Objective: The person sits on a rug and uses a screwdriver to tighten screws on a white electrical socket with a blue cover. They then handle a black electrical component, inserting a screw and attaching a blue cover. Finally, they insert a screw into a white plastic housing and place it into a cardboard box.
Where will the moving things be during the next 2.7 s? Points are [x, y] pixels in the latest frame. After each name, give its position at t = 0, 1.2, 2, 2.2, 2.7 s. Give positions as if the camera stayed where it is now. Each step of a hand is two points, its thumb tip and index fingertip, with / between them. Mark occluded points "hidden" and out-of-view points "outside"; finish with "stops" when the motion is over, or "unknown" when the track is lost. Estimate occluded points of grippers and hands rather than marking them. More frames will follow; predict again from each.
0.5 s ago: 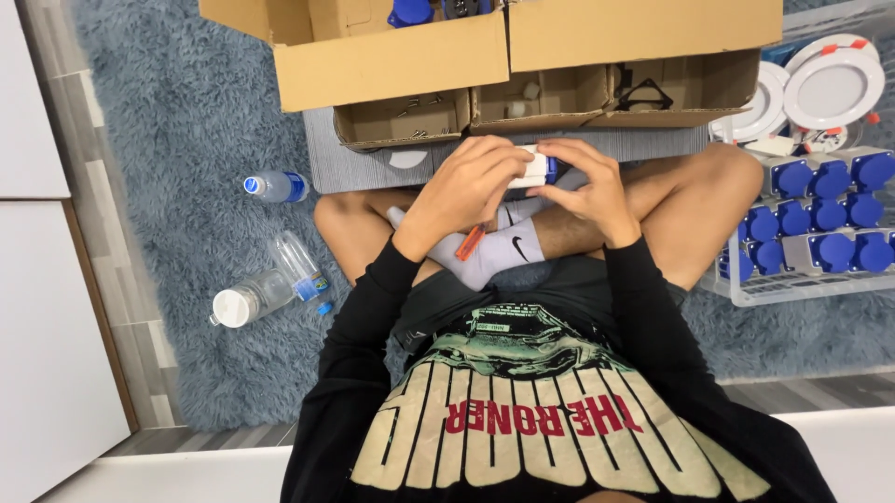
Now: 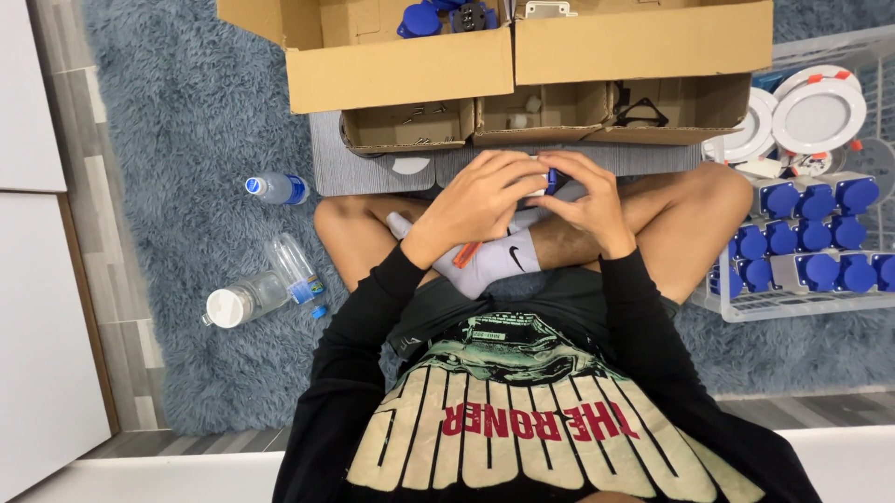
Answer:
white socket with blue cover: [533, 182] [528, 179] [514, 174] stops
small white plastic cap: hidden hidden [478, 167] [470, 152] hidden
left hand: [519, 188]/[546, 181] [523, 182]/[533, 175] [473, 164]/[489, 160] [479, 160]/[474, 157] [518, 152]/[504, 150]
right hand: [529, 198]/[539, 159] [525, 198]/[535, 160] [533, 212]/[556, 164] [553, 216]/[563, 197] [488, 236]/[473, 221]

